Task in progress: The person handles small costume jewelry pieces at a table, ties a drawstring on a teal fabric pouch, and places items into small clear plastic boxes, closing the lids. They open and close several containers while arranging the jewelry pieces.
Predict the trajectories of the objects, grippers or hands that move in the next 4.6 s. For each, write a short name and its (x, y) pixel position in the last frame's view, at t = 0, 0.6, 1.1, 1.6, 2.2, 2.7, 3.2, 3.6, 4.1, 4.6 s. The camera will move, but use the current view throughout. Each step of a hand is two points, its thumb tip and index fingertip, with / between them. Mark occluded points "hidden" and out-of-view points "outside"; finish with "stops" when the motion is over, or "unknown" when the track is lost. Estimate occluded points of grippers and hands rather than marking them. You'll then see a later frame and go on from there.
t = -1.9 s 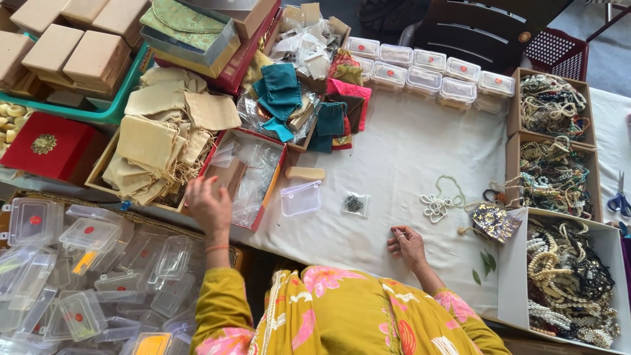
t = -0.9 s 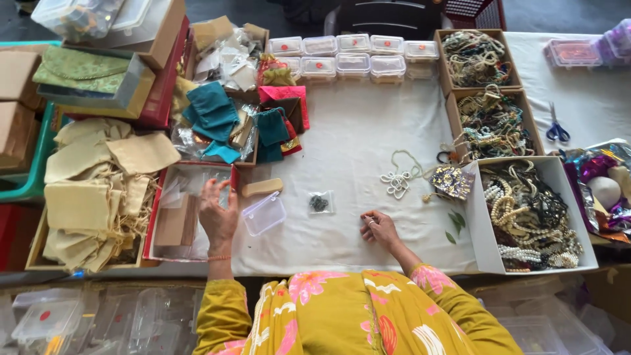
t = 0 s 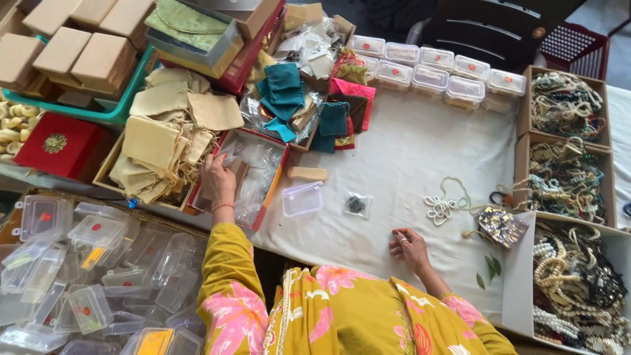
white bead necklace: (439, 209) (439, 209) (439, 209) (439, 209) (439, 209) (439, 209) (439, 209) (427, 220) (420, 219) (417, 225)
small clear zip bag: hidden hidden (363, 204) (374, 201) (379, 221) (393, 227) (388, 212) (396, 213) (416, 215) (412, 209)
left hand: (228, 166)/(223, 155) (214, 155)/(212, 152) (359, 195)/(360, 195) (381, 211)/(371, 202) (381, 224)/(376, 228) (395, 231)/(385, 233) (390, 217)/(391, 212) (398, 214)/(400, 214) (418, 218)/(422, 214) (408, 215)/(419, 208)
right hand: (399, 233)/(394, 232) (398, 233)/(393, 231) (397, 225)/(389, 222) (400, 227)/(395, 226) (387, 232)/(389, 233) (397, 231)/(401, 237) (429, 218)/(428, 216) (434, 232)/(429, 228) (433, 234)/(434, 213) (435, 230)/(431, 226)

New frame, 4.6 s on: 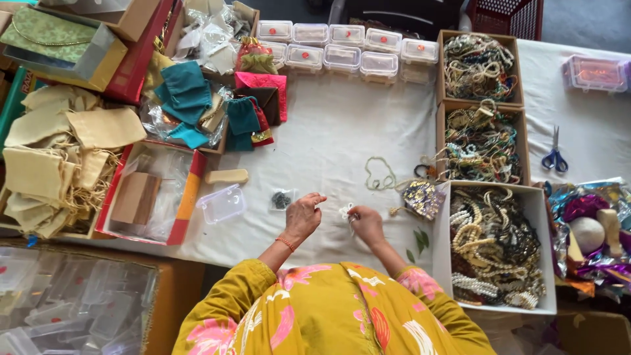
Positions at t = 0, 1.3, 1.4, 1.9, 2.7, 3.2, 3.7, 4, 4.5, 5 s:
white bead necklace: (347, 212) (339, 202) (338, 202) (325, 201) (324, 199) (326, 200) (331, 204) (327, 205) hidden hidden
small clear zip bag: (319, 202) (332, 201) (330, 199) (322, 199) (321, 197) (323, 199) stops
left hand: (316, 209)/(326, 200) (321, 211)/(329, 201) (322, 211)/(329, 202) (314, 205)/(323, 193) (315, 202)/(323, 188) (309, 203)/(319, 190) (315, 211)/(324, 200) stops
right hand: (354, 217)/(351, 213) (327, 203)/(342, 194) (330, 204)/(342, 195) (323, 202)/(329, 191) (323, 207)/(327, 192) (329, 207)/(326, 203) (322, 206)/(336, 203) (326, 207)/(336, 202) (323, 208)/(327, 206) (327, 218)/(319, 205)

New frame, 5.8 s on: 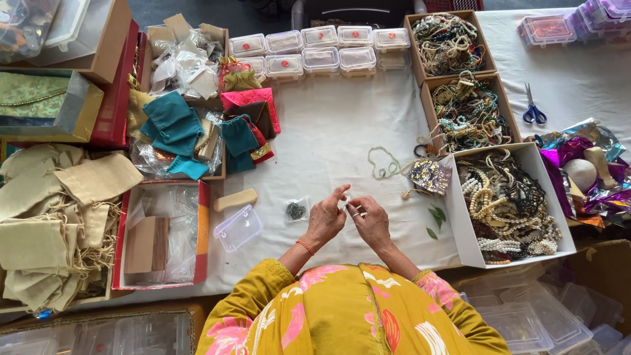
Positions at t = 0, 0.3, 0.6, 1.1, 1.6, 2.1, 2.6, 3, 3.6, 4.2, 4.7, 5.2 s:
white bead necklace: (343, 203) (345, 204) (344, 206) (342, 197) (330, 157) (327, 142) (330, 137) (328, 143) (327, 149) (323, 156) (363, 158) (340, 167)
small clear zip bag: (344, 201) (346, 203) (344, 205) (342, 195) (330, 156) (327, 140) (330, 135) (327, 141) (327, 147) (323, 154) (362, 156) (340, 167)
left hand: (339, 212)/(347, 187) (342, 211)/(351, 183) (334, 203)/(343, 176) (334, 182)/(335, 171) (324, 158)/(328, 154) (320, 137)/(328, 136) (325, 133)/(333, 131) (321, 134)/(329, 134) (323, 137)/(328, 138) (318, 146)/(323, 144) (237, 205)/(224, 184) (236, 228)/(229, 205)
right hand: (348, 205)/(351, 203) (350, 208)/(358, 202) (353, 210)/(345, 193) (345, 181)/(346, 180) (341, 160)/(337, 157) (343, 140)/(339, 138) (340, 133)/(337, 132) (341, 135)/(340, 136) (336, 140)/(335, 140) (330, 147)/(330, 148) (374, 150)/(371, 148) (360, 163)/(361, 159)

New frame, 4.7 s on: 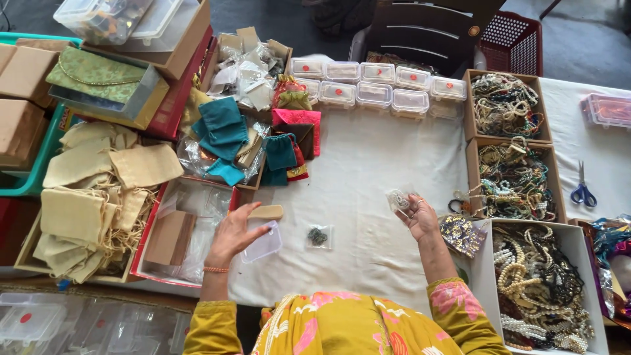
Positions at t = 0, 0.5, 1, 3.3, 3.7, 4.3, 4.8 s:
white bead necklace: (399, 202) (374, 204) stops
small clear zip bag: (399, 200) (374, 204) stops
beige drawstring pouch: (146, 165) (146, 165) (146, 165) (146, 165) (146, 165) (146, 165) (158, 162)
left hand: (268, 225)/(260, 201) (261, 245)/(259, 220) (261, 230)/(255, 208) unknown
right hand: (412, 196)/(409, 193) (394, 205)/(396, 201) (394, 226)/(391, 225) (399, 227)/(395, 225) stops

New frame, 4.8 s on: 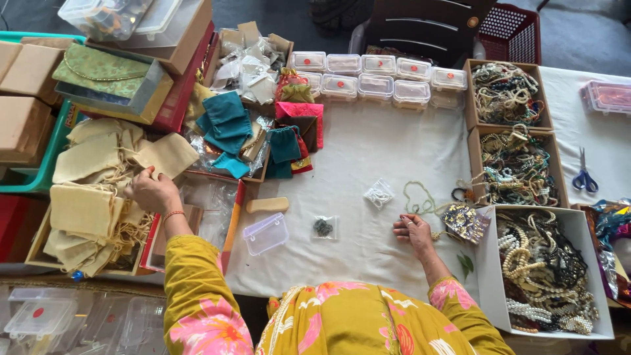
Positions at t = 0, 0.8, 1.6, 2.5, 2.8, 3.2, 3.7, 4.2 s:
white bead necklace: (379, 194) (379, 194) (379, 194) (373, 195) (380, 187) (369, 161) (379, 165) hidden
small clear zip bag: (379, 194) (379, 194) (379, 194) (374, 194) (380, 187) (371, 163) (379, 166) hidden
beige drawstring pouch: (166, 156) (350, 170) (362, 199) (348, 187) (349, 180) (367, 157) (377, 151) (375, 150)
left hand: (160, 178)/(151, 170) (337, 181)/(338, 178) (362, 200)/(358, 188) (341, 194)/(346, 184) (348, 188)/(345, 175) (369, 166)/(363, 160) (374, 170)/(375, 153) (376, 169)/(377, 154)
right hand: (405, 217)/(401, 216) (369, 198)/(365, 193) (367, 205)/(361, 204) (376, 196)/(392, 179) (374, 188)/(381, 186) (370, 170)/(378, 169) (376, 172)/(382, 165) (376, 165)/(377, 163)

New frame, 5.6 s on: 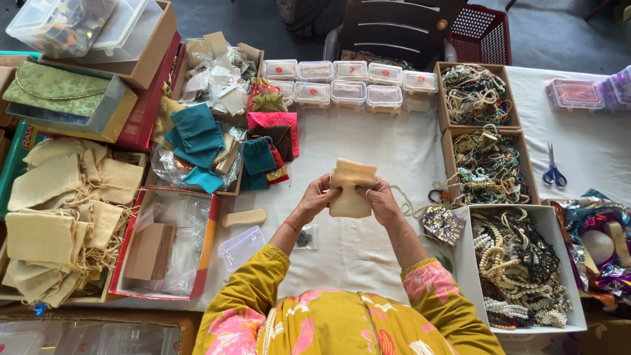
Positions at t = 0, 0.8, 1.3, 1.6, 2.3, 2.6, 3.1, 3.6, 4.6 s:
beige drawstring pouch: (352, 187) (335, 205) (369, 204) (366, 204) (347, 213) stops
small clear lilac plastic box: (242, 248) (242, 248) (246, 261) (294, 230) (348, 208) (347, 212) stops
left hand: (341, 187)/(344, 181) (298, 209)/(301, 202) (238, 252)/(236, 246) (282, 220)/(278, 220) (346, 195)/(345, 194) (341, 208)/(334, 195) (339, 210)/(334, 203) stops
right hand: (358, 189)/(355, 181) (342, 217)/(341, 206) (373, 212)/(371, 207) (372, 216)/(369, 207) (353, 210)/(356, 208) (352, 212)/(361, 208) (358, 208)/(367, 203) (366, 203)/(368, 202) (362, 208)/(360, 204)

